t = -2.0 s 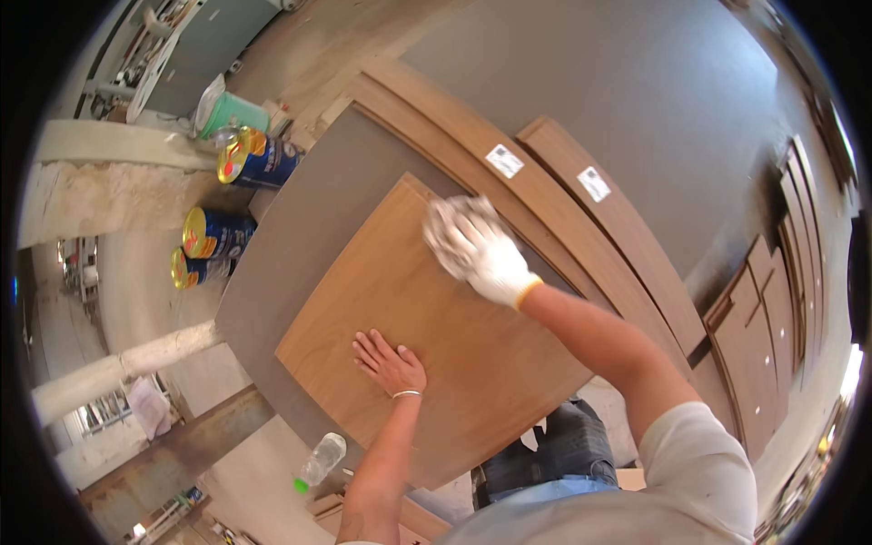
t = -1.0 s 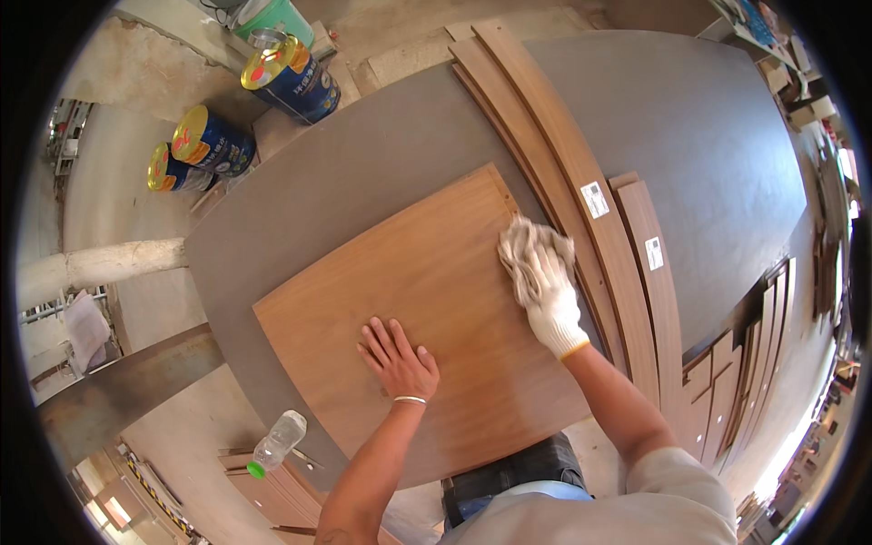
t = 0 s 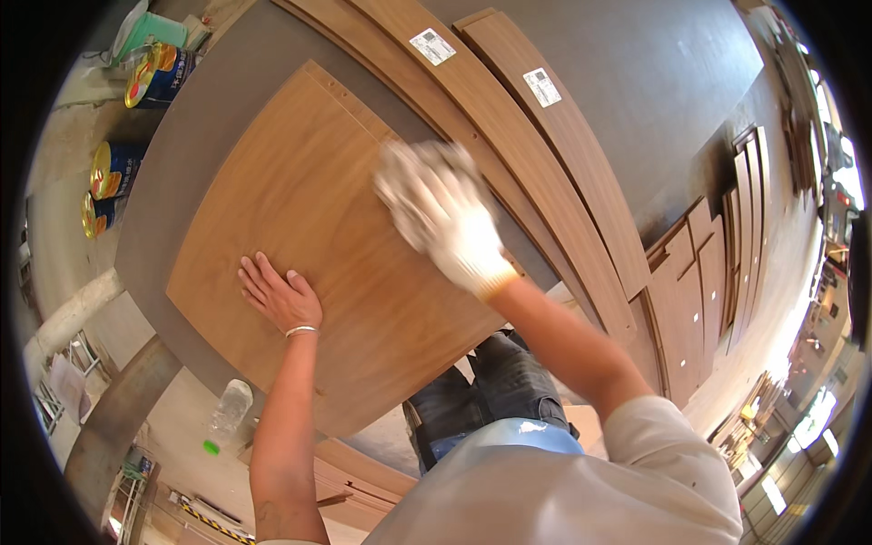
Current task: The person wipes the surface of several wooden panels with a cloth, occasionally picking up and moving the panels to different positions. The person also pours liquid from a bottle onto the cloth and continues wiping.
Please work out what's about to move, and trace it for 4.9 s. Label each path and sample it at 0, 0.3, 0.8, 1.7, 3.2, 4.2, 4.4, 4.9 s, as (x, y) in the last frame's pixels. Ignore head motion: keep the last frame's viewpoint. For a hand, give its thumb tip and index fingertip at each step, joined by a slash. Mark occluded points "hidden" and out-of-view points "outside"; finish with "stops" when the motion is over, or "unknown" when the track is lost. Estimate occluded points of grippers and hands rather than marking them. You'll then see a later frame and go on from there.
beige wiping cloth: (425, 188) (449, 208) (420, 195) (455, 227) (522, 279) (421, 362) (335, 426) (507, 293)
left hand: (289, 271)/(257, 251) (290, 272)/(258, 253) (292, 273)/(259, 254) (284, 255)/(254, 239) (296, 233)/(260, 220) (310, 238)/(267, 222) stops
right hand: (427, 217)/(418, 179) (438, 233)/(440, 197) (401, 221)/(404, 188) (431, 245)/(442, 219) (492, 297)/(511, 278) (402, 379)/(408, 362) (325, 445)/(323, 426) (482, 314)/(502, 295)

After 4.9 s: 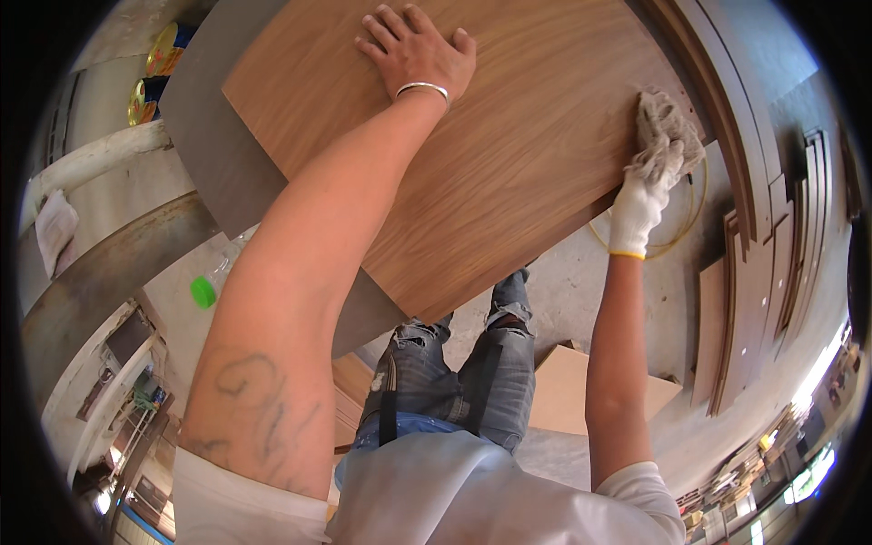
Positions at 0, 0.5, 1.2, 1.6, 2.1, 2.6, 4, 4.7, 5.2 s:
beige wiping cloth: (668, 134) (629, 147) outside outside outside outside outside outside outside
square wooden panel: (470, 129) (470, 129) (444, 84) (444, 77) (453, 93) stops
left hand: (454, 31)/(400, 3) (434, 49)/(388, 19) (468, 60)/(430, 31) (333, 26)/(301, 25) (340, 28)/(305, 27) unknown
right hand: (637, 159)/(660, 137) (603, 181)/(619, 148) outside outside outside outside outside outside outside

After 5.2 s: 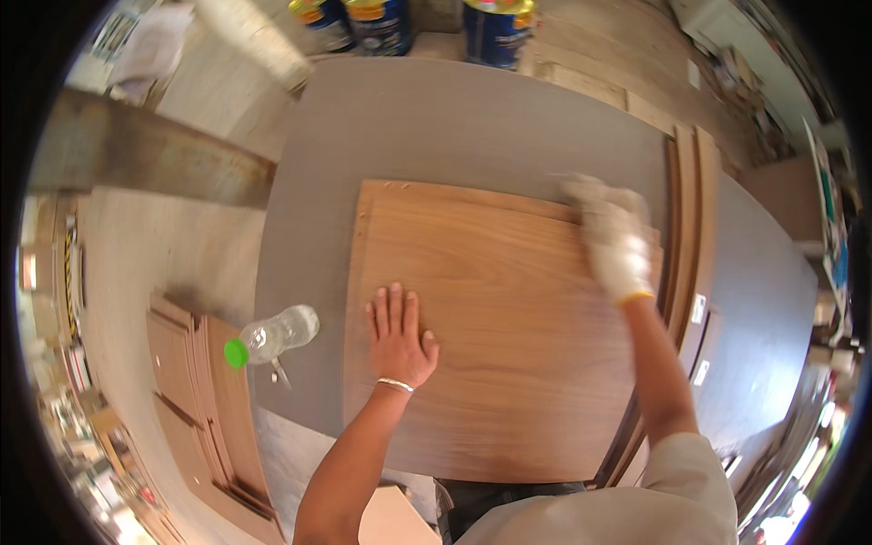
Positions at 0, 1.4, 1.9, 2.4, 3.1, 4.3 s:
beige wiping cloth: (606, 215) (324, 251) (288, 360) (329, 285) (317, 449) (330, 469)
left hand: (425, 333)/(408, 293) (450, 335)/(433, 297) (473, 413)/(460, 378) (475, 409)/(463, 376) (473, 395)/(462, 364) (471, 394)/(462, 367)
right hand: (595, 215)/(594, 209) (387, 256)/(370, 238) (369, 343)/(354, 330) (381, 270)/(364, 250) (377, 430)/(362, 428) (388, 466)/(370, 467)

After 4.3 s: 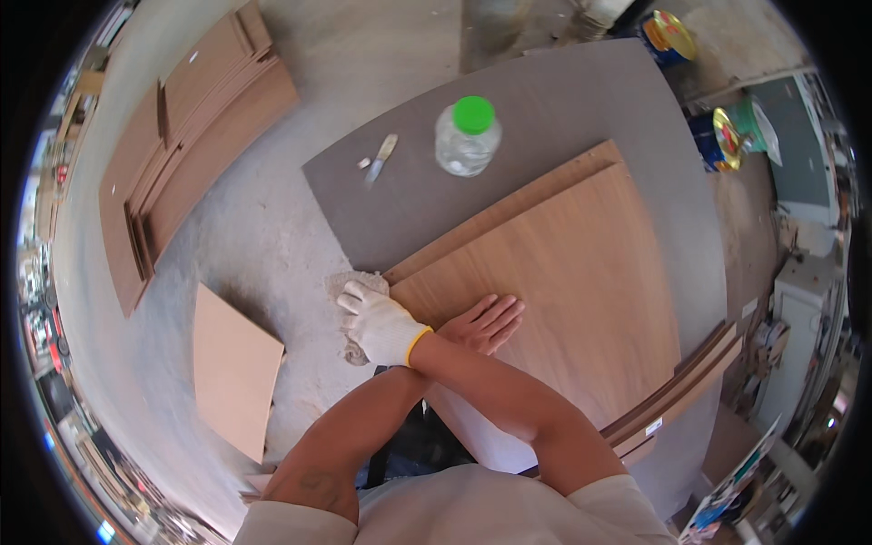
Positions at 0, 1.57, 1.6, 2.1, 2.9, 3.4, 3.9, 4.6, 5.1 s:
beige wiping cloth: (357, 308) (538, 451) (539, 457) (584, 507) (579, 495) stops
square wooden panel: (545, 300) (545, 300) (545, 300) (541, 306) (527, 320) (511, 473) (595, 394) (478, 357) (293, 78)
left hand: (499, 341)/(517, 316) (475, 334)/(494, 301) (473, 330)/(492, 296) (405, 285)/(403, 240) (363, 299)/(357, 267) (259, 399)/(305, 388) (423, 413)/(417, 313) (319, 279)/(322, 238) (144, 155)/(151, 147)
right hand: (367, 341)/(347, 328) (523, 453)/(538, 451) (518, 457)/(531, 457) (553, 491)/(565, 506) (479, 460)/(493, 453) outside (620, 465)/(621, 463) (515, 383)/(533, 370) (404, 181)/(422, 161)

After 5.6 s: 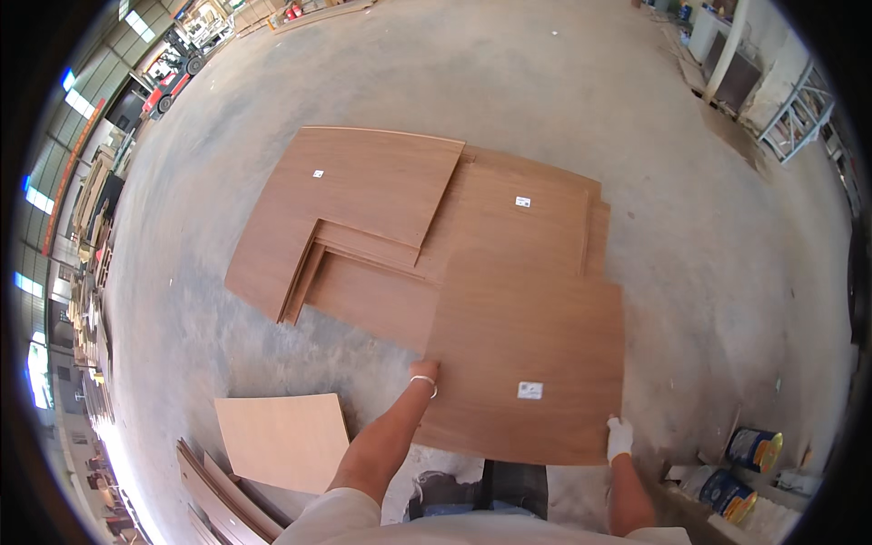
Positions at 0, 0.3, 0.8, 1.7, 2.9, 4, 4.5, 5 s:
square wooden panel: (525, 361) (499, 370) (514, 304) (509, 215) stops
left hand: (436, 358)/(428, 360) (416, 370)/(414, 373) (431, 320)/(426, 318) (375, 408)/(373, 402) (457, 535)/(457, 533) outside outside outside
right hand: (610, 416)/(611, 419) (583, 416)/(581, 423) (594, 350)/(591, 354) (469, 491)/(465, 493) (339, 537)/(344, 535) outside outside outside

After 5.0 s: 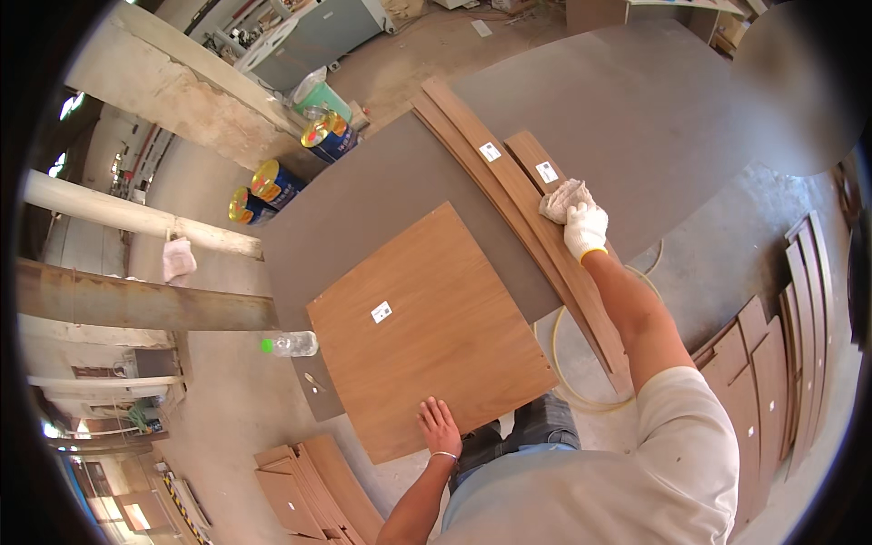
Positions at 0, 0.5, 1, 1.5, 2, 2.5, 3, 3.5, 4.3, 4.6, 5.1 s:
beige wiping cloth: (565, 202) (615, 266) (542, 345) (503, 389) (540, 385) (484, 338) (498, 354) (448, 332) (474, 369) (485, 355) (476, 360)
square wooden panel with drilled holes: (422, 331) (381, 321) (332, 197) (398, 243) (445, 297) (419, 292) stops
left hand: (448, 421)/(438, 400) (339, 416)/(342, 379) (240, 177)/(246, 161) (331, 164)/(320, 171) (385, 222)/(376, 215) (459, 344)/(469, 357) (434, 332)/(444, 338) (472, 365)/(473, 333) (467, 349)/(489, 354) (427, 334)/(432, 342) (466, 357)/(478, 369)
right hand: (572, 219)/(575, 214) (628, 270)/(616, 250) (551, 348)/(556, 333) (516, 410)/(522, 398) (547, 409)/(557, 395) (496, 362)/(493, 349) (521, 365)/(510, 359) (460, 367)/(458, 339) (500, 369)/(478, 358) (496, 364)/(489, 354) (488, 370)/(483, 362)

